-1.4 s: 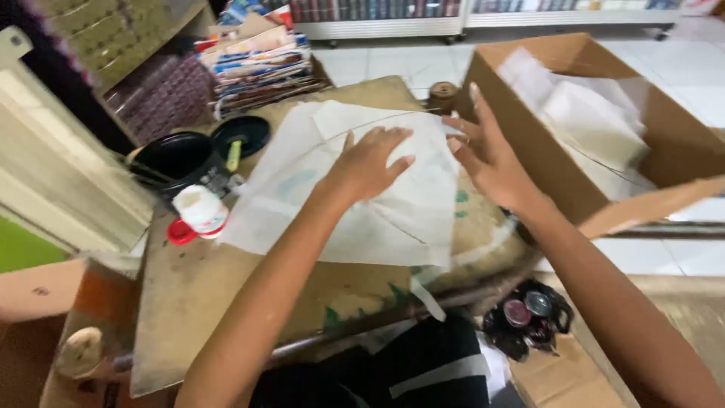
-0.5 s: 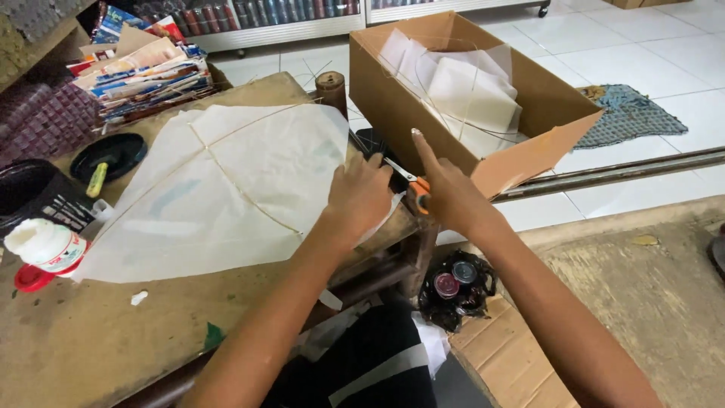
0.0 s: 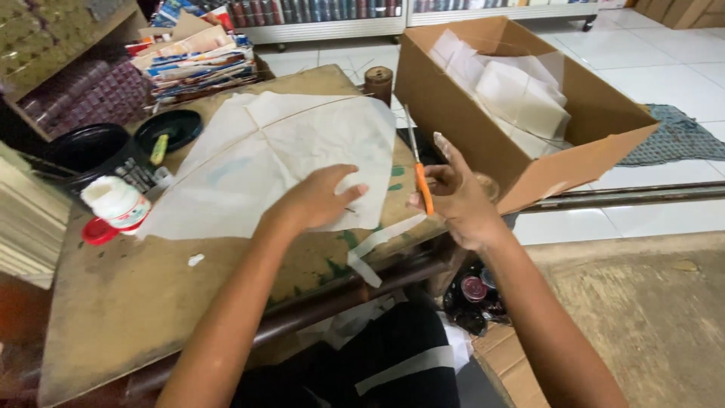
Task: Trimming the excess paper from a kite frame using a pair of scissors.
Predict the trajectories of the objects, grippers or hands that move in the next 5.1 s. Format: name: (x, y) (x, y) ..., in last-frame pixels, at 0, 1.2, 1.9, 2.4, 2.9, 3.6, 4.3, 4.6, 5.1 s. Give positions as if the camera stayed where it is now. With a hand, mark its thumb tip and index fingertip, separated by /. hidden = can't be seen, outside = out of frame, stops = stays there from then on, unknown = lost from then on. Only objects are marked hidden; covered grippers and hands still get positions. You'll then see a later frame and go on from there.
white paper kite with bamboo frame: (283, 170) (281, 204) (287, 203) (293, 206) stops
orange-handled scissors: (419, 170) (430, 305) (434, 332) (429, 340) (424, 330) (420, 327) (423, 321) (422, 324) (417, 320)
left hand: (360, 187)/(354, 172) (388, 250)/(394, 223) (396, 257)/(407, 243) (398, 260)/(402, 244) stops
right hand: (409, 202)/(439, 140) (427, 326)/(427, 260) (433, 362)/(449, 281) (413, 361)/(435, 289) (418, 350)/(413, 294) (415, 350)/(401, 296) (418, 343)/(402, 298) (420, 349)/(397, 313) (413, 345)/(398, 292)

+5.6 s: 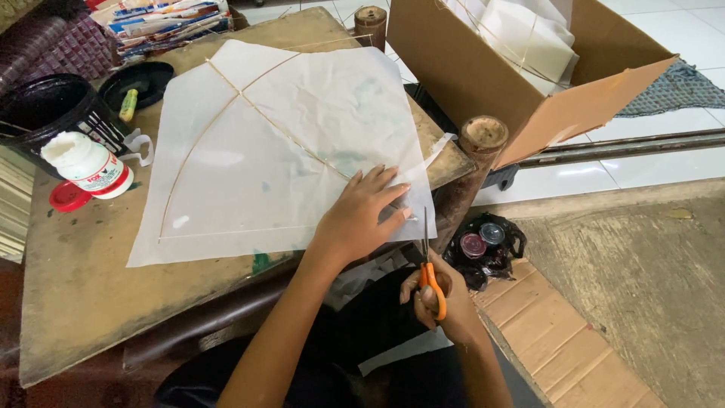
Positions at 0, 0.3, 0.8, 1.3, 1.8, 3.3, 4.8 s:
orange-handled scissors: (429, 266) (429, 267) (433, 264) (430, 259) (428, 258) (429, 250) (429, 241)
right hand: (426, 288)/(409, 239) (424, 291)/(413, 239) (431, 286)/(415, 233) (421, 282)/(415, 230) (417, 285)/(411, 233) (423, 271)/(404, 250) (421, 257)/(407, 246)

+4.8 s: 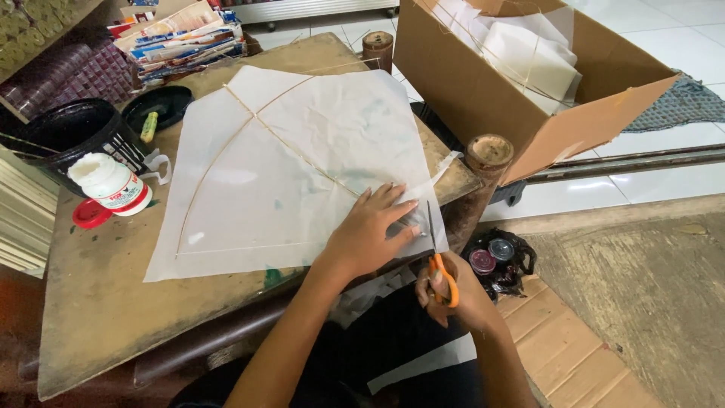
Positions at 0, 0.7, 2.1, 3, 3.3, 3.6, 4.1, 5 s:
orange-handled scissors: (437, 256) (437, 249) (430, 273) (425, 271) (426, 274) (436, 277) (433, 268) (433, 270)
left hand: (415, 227)/(417, 204) (401, 205)/(415, 194) (402, 207)/(415, 186) (400, 206)/(410, 182) stops
right hand: (429, 272)/(415, 261) (429, 263)/(422, 269) (431, 285)/(394, 266) (420, 289)/(390, 263) (415, 294)/(399, 257) (450, 290)/(419, 323) (440, 284)/(419, 320) (432, 284)/(419, 323)

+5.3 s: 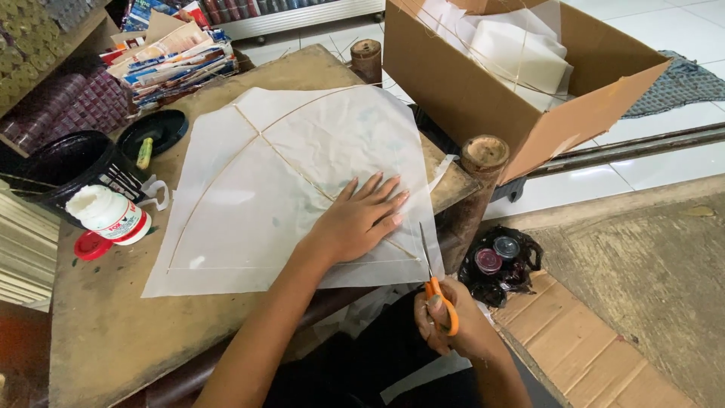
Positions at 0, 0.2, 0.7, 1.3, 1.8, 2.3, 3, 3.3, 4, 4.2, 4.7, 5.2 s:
orange-handled scissors: (434, 280) (433, 281) (432, 275) (429, 272) (428, 263) (425, 260) (425, 255) (425, 255) (427, 248) (427, 248) (440, 237) (490, 213)
left hand: (397, 218)/(406, 193) (397, 218)/(406, 192) (397, 217)/(406, 192) (397, 217)/(406, 193) (395, 218)/(406, 193) (396, 217)/(405, 193) (398, 218)/(407, 194) (397, 218)/(406, 193) (401, 216)/(409, 196) (402, 216)/(409, 196) (404, 208)/(409, 184) (402, 180)/(403, 168)
right hand: (433, 300)/(426, 330) (428, 299)/(403, 291) (431, 293)/(421, 327) (420, 292)/(419, 311) (426, 281)/(418, 314) (416, 277)/(414, 292) (418, 265)/(416, 302) (410, 270)/(397, 250) (420, 261)/(405, 256) (419, 259)/(405, 250) (439, 233)/(417, 250) (474, 219)/(507, 254)

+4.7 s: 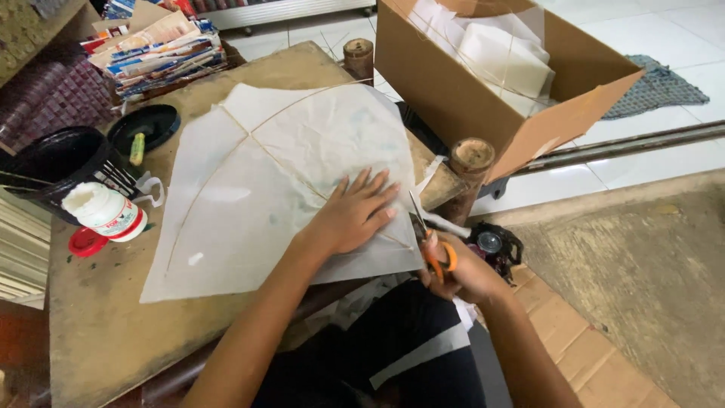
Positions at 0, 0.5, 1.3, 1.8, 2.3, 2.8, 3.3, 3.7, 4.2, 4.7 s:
white paper kite with bamboo frame: (290, 190) (290, 188) (290, 191) (290, 188) (310, 173) (314, 176) (314, 176) (314, 176) (314, 176) (306, 181)
orange-handled scissors: (428, 238) (475, 216) (444, 127) (445, 83) (458, 71) (425, 93) (388, 113) (410, 88) (444, 111) (489, 121)
left hand: (395, 211)/(400, 187) (394, 185)/(395, 172) (393, 185)/(391, 174) (395, 163)/(388, 161) (408, 122)/(406, 125) (396, 82)/(393, 76) (368, 71)/(375, 83) (393, 55)/(395, 60) (438, 73)/(438, 67) (368, 202)/(353, 166)
right hand: (428, 234)/(406, 250) (461, 223)/(490, 254) (450, 162)/(428, 116) (447, 125)/(456, 47) (485, 86)/(449, 56) (434, 129)/(429, 62) (398, 136)/(398, 75) (428, 111)/(407, 44) (423, 156)/(426, 71) (530, 124)/(483, 157)

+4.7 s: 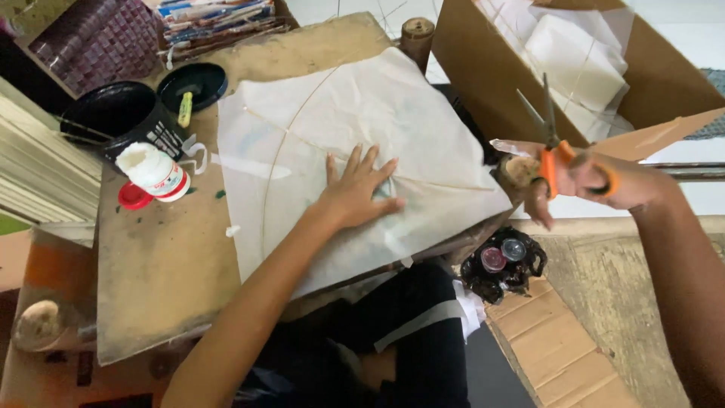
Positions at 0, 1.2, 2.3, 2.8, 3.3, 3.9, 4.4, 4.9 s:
orange-handled scissors: (555, 147) (525, 206) (498, 224) (492, 220) (493, 216) (494, 218) (484, 218) (482, 213)
left hand: (406, 202)/(395, 160) (438, 196)/(446, 176) (441, 197)/(446, 172) (439, 199)/(441, 172) (441, 200)/(441, 171) (444, 206)/(440, 170) (443, 200)/(441, 171) (442, 200)/(440, 172)
right hand: (601, 160)/(540, 184) (525, 193)/(537, 230) (492, 206)/(522, 270) (476, 219)/(512, 252) (477, 216)/(516, 246) (482, 222)/(515, 244) (471, 222)/(499, 255) (468, 212)/(486, 245)

